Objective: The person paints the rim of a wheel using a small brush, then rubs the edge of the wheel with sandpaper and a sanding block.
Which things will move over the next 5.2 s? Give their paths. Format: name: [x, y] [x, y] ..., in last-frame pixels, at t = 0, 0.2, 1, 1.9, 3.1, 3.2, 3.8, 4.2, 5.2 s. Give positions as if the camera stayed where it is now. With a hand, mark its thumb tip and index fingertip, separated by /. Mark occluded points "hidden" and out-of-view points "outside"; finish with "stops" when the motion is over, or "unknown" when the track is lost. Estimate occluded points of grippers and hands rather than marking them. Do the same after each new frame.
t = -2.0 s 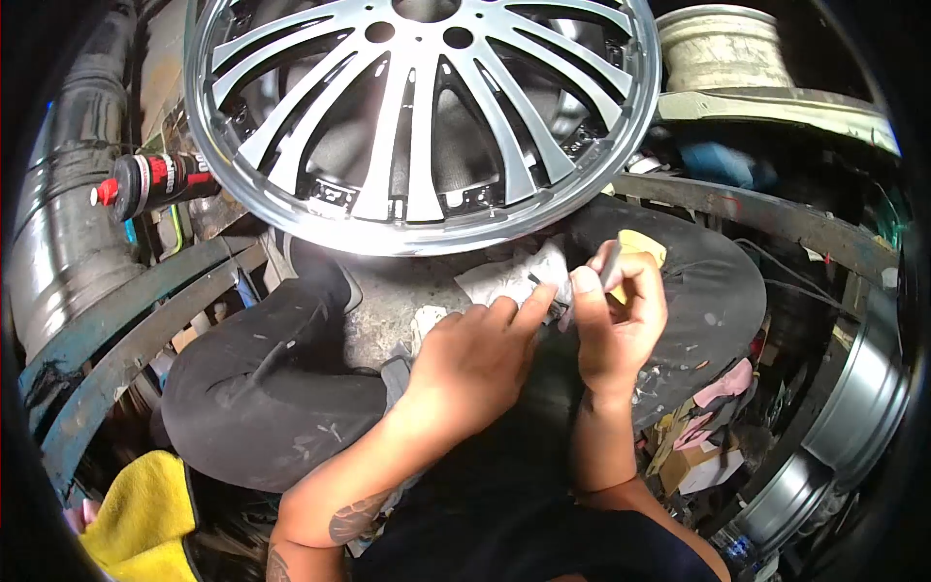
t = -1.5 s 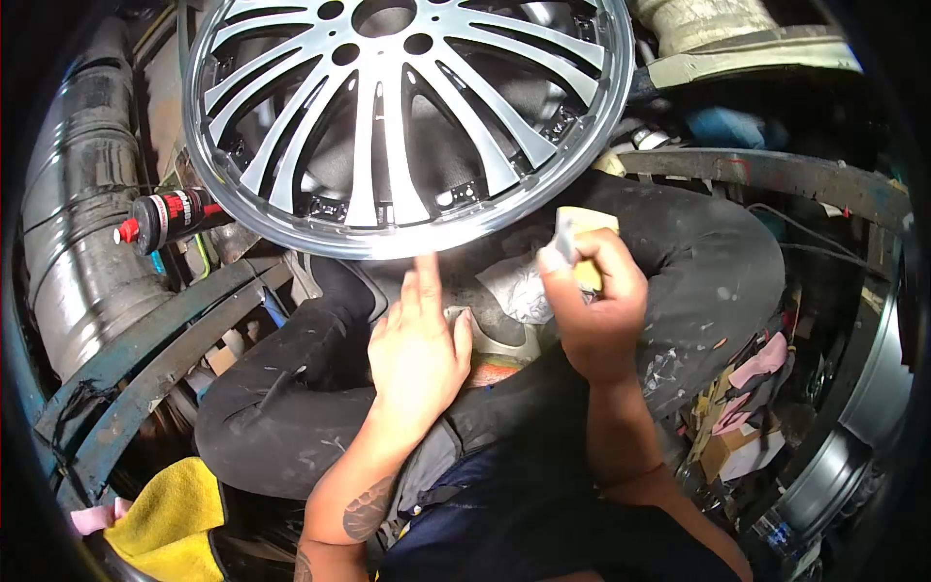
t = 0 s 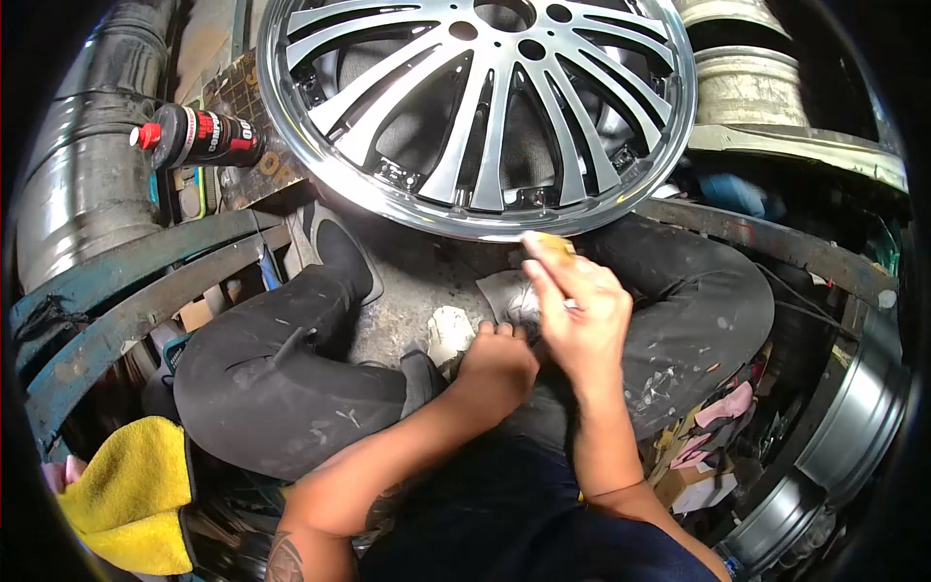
yellow and grey sandpaper: [548, 249] [509, 249] [530, 249] [513, 248] [507, 371] [508, 386] [491, 369] [478, 438] [539, 311]
left hand: [533, 367]/[535, 349] [543, 361]/[545, 342] [529, 368]/[534, 346] [542, 365]/[548, 334] [565, 278]/[565, 293] [560, 262]/[563, 290] [456, 217]/[492, 263] [613, 286]/[600, 314] [552, 398]/[571, 367]
right hand: [528, 268]/[521, 240] [510, 275]/[504, 248] [520, 271]/[517, 250] [513, 271]/[508, 248] [531, 403]/[513, 377] [528, 415]/[508, 390] [509, 408]/[493, 369] [476, 461]/[462, 448] [514, 318]/[521, 306]

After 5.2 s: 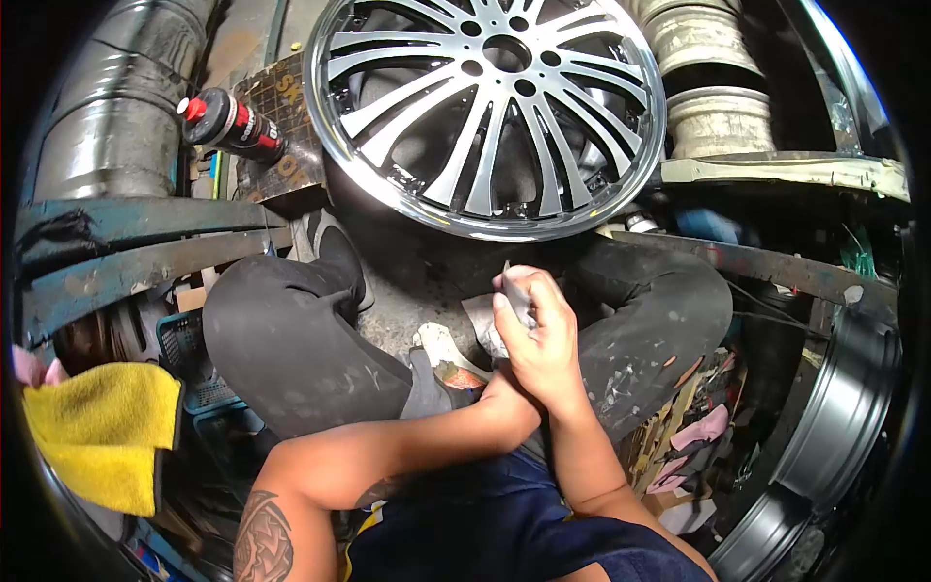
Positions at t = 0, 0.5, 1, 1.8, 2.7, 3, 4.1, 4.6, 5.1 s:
yellow and grey sandpaper: [516, 297] [516, 247] [505, 243] [512, 246] [498, 243] [488, 244] [538, 275] [518, 280] [522, 253]
left hand: [527, 400]/[546, 373] [560, 496]/[542, 488] [572, 497]/[561, 489] [581, 494]/[579, 479] [584, 498]/[592, 483] [586, 501]/[589, 486] [574, 506]/[590, 490] [572, 503]/[587, 487] [569, 499]/[583, 481]
right hand: [495, 302]/[502, 292] [506, 267]/[514, 244] [510, 272]/[501, 241] [525, 272]/[504, 242] [518, 274]/[497, 239] [514, 270]/[495, 241] [519, 287]/[524, 260] [519, 286]/[493, 267] [513, 276]/[522, 248]

